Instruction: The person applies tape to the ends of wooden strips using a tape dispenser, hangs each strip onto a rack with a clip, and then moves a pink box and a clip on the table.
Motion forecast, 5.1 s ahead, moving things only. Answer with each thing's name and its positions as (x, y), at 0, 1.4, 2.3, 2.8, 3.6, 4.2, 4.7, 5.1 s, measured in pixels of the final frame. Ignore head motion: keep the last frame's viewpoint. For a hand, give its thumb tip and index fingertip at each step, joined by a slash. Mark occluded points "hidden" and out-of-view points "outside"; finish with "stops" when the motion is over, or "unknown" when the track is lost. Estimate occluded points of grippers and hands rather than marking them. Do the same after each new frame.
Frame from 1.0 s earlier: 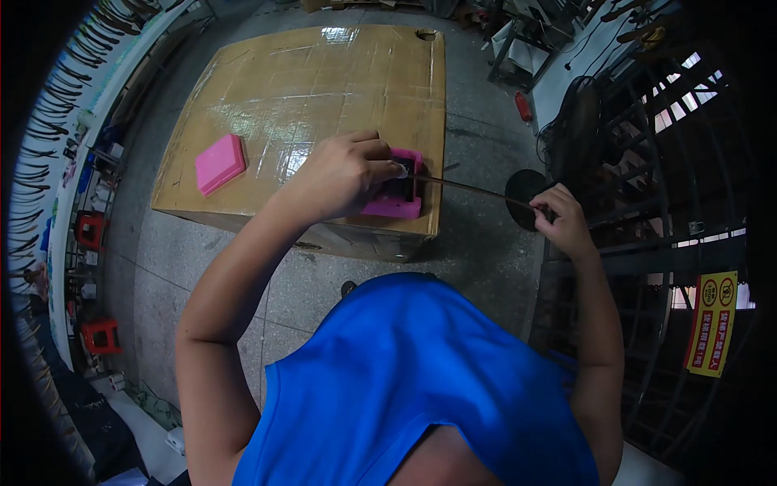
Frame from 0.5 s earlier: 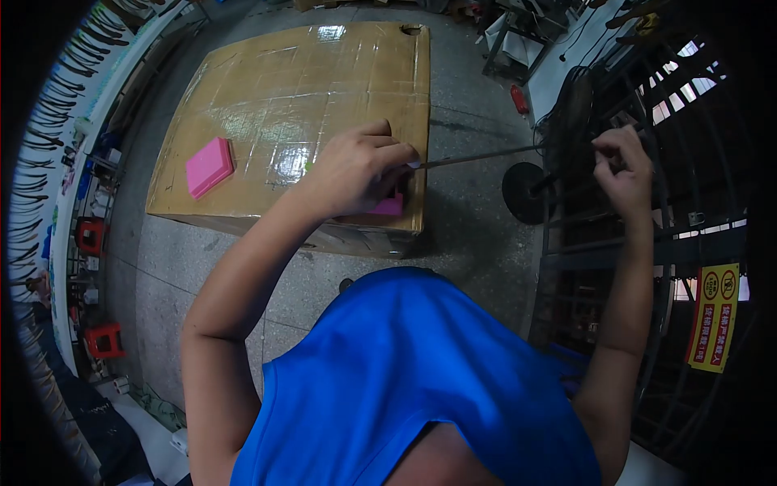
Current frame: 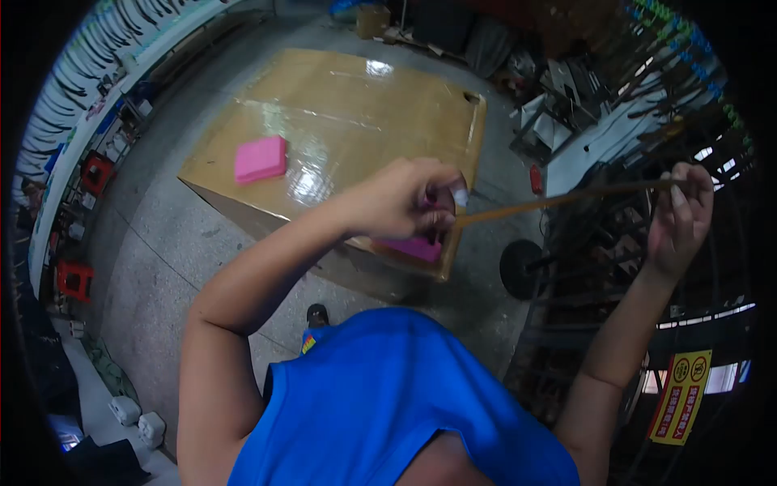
thin brown strip: (565, 199) outside hidden hidden hidden hidden hidden hidden
pink plastic lid: (260, 159) (260, 159) (265, 160) (344, 159) (417, 219) (414, 219) (412, 212) (414, 210)
pink dispenser box with black roller: (413, 241) (413, 241) (413, 241) (413, 241) (413, 241) (407, 241) (401, 231) (402, 230)

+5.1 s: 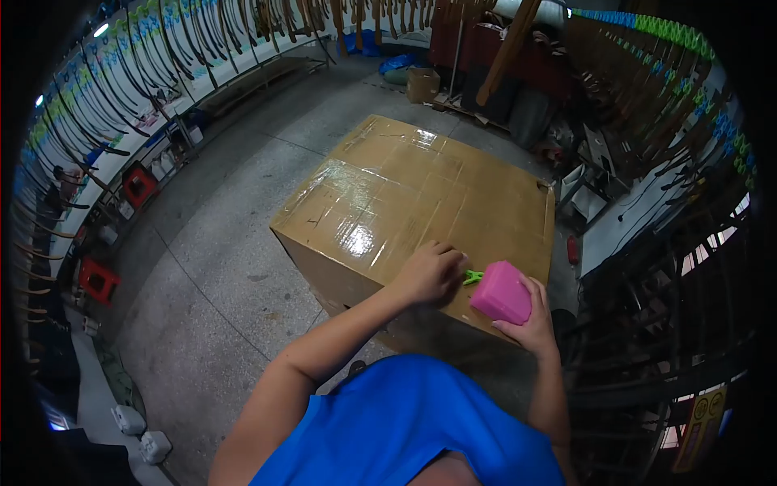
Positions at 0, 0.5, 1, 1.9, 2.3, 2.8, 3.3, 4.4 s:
pink plastic lid: (504, 290) (518, 295) (516, 292) (495, 299) (495, 319) (520, 319) (511, 342) (511, 342)
pink dispenser box with black roller: (494, 307) (492, 309) (495, 308) (488, 316) (476, 337) (489, 335) (482, 355) (482, 355)
green plastic clip: (472, 277) (460, 260) (462, 260) (451, 276) stops
large cardboard box: (419, 225) (419, 225) (419, 225) (423, 233) (430, 241) (434, 243) (438, 254) (488, 279)
left hand: (458, 274)/(460, 265) (445, 270)/(449, 256) (453, 270)/(445, 247) (298, 208)/(284, 205) (287, 190)/(292, 192) (283, 183)/(299, 185) (277, 203)/(296, 205) (375, 149)/(393, 163)
right hand: (495, 325)/(520, 276) (491, 325)/(518, 278) (492, 328)/(515, 281) (489, 335)/(519, 289) (471, 359)/(512, 315) (477, 356)/(522, 312) (539, 364)/(556, 350) (452, 445)/(472, 442)

